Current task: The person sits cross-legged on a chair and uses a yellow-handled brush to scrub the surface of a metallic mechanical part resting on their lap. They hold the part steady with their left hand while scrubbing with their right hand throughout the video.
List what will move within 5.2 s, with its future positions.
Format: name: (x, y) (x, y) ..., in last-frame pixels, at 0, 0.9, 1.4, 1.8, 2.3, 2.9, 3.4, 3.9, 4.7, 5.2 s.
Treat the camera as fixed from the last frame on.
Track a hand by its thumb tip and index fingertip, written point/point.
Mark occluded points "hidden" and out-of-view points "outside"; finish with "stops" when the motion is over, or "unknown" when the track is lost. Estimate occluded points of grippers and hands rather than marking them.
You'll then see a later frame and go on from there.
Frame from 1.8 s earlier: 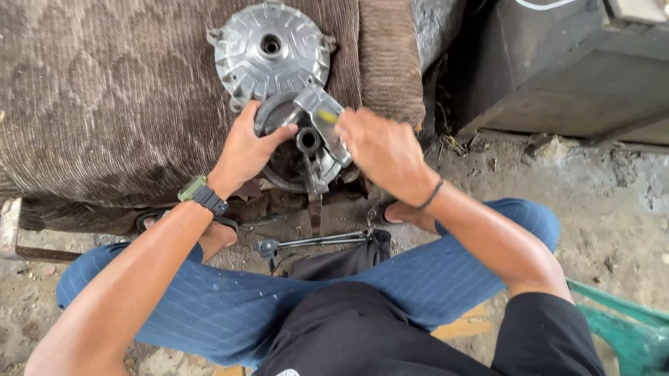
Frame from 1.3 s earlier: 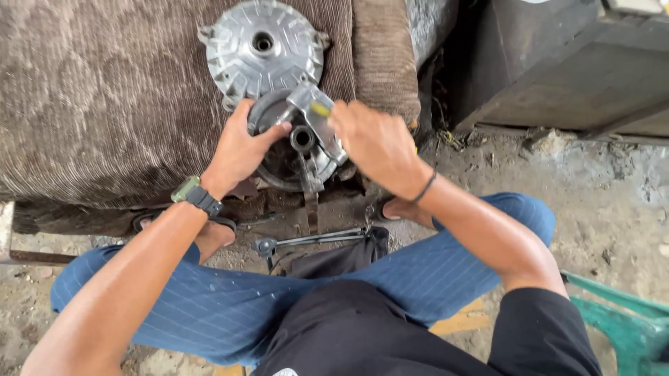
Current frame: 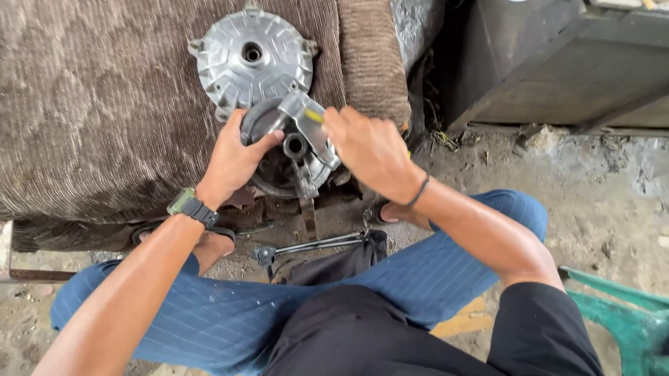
yellow-handled brush: (316, 117) (320, 124) (325, 123) (319, 139) (321, 137) (329, 120) (328, 121) (325, 123) (321, 134) (324, 131)
right hand: (329, 129)/(332, 128) (334, 137)/(339, 136) (340, 134)/(344, 135) (335, 151)/(336, 149) (334, 147)/(339, 151) (339, 131)/(349, 132) (338, 134)/(349, 132) (336, 134)/(341, 135) (338, 147)/(345, 152) (340, 144)/(346, 146)

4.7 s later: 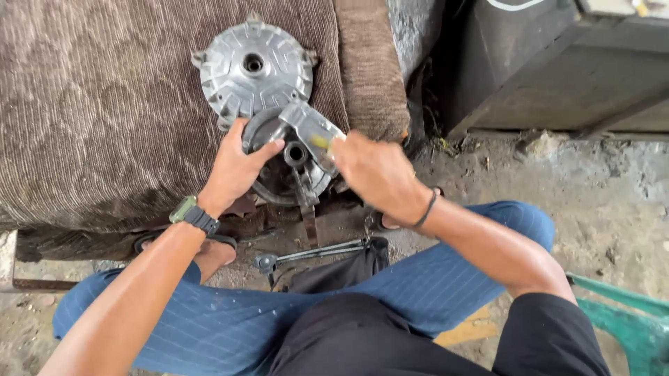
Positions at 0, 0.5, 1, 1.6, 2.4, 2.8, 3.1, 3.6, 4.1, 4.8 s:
right hand: (338, 155)/(345, 160) (340, 152)/(346, 154) (338, 152)/(344, 154) (333, 155)/(339, 154) (335, 147)/(344, 146) (330, 157)/(335, 161) (337, 144)/(345, 145) (335, 147)/(340, 147) (329, 147)/(335, 145) (330, 153)/(334, 151)

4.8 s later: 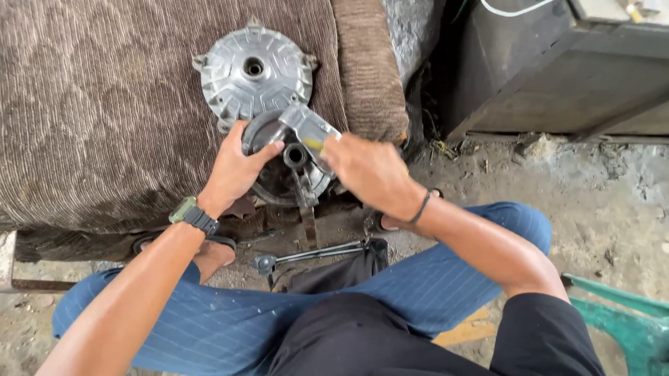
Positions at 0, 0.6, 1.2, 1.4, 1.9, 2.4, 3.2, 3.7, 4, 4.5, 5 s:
yellow-handled brush: (315, 144) (322, 135) (312, 150) (318, 141) (316, 143) (316, 148) (314, 147) (317, 124) (307, 139) (309, 144) (316, 142)
right hand: (328, 156)/(333, 154) (333, 147)/(339, 147) (328, 161)/(333, 156) (330, 153)/(335, 154) (328, 157)/(335, 158) (330, 160)/(334, 160) (329, 152)/(337, 153) (324, 135)/(334, 133) (319, 148)/(324, 152) (320, 153)/(327, 153) (338, 154)/(341, 155)

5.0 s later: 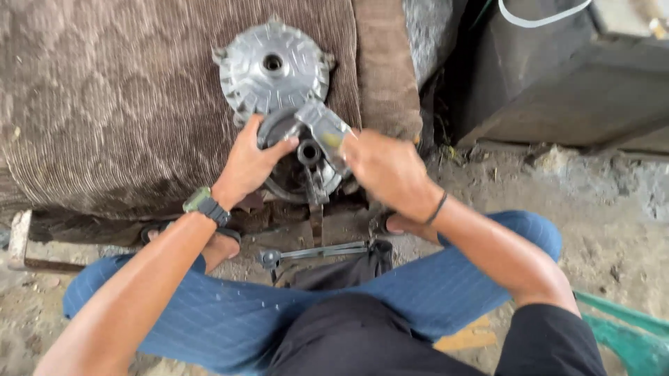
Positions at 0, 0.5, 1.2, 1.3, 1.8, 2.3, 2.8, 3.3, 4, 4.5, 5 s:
yellow-handled brush: (331, 140) (341, 134) (336, 140) (338, 128) (320, 112) (315, 110) (310, 103) (316, 110) (308, 97) (304, 98) (322, 110)
right hand: (352, 153)/(355, 153) (350, 143)/(363, 146) (347, 153)/(356, 152) (346, 140)/(357, 141) (324, 123)/(335, 127) (322, 123)/(331, 125) (315, 116)/(325, 120) (324, 121)/(332, 125) (321, 110)/(319, 110) (316, 112)/(314, 112) (332, 121)/(330, 126)

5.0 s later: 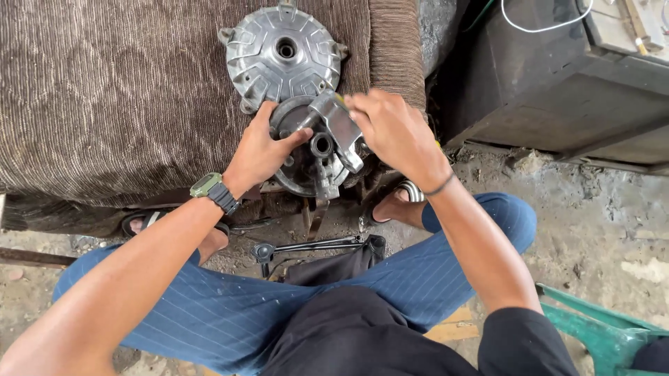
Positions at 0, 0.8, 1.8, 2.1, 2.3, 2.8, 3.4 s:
yellow-handled brush: (343, 101) (330, 90) (334, 122) (345, 132) (320, 100) (333, 124) (351, 122)
right hand: (353, 114)/(349, 119) (343, 104)/(340, 107) (355, 141)/(343, 133) (368, 155)/(353, 142) (344, 122)/(328, 106) (359, 138)/(343, 133) (377, 133)/(364, 133)

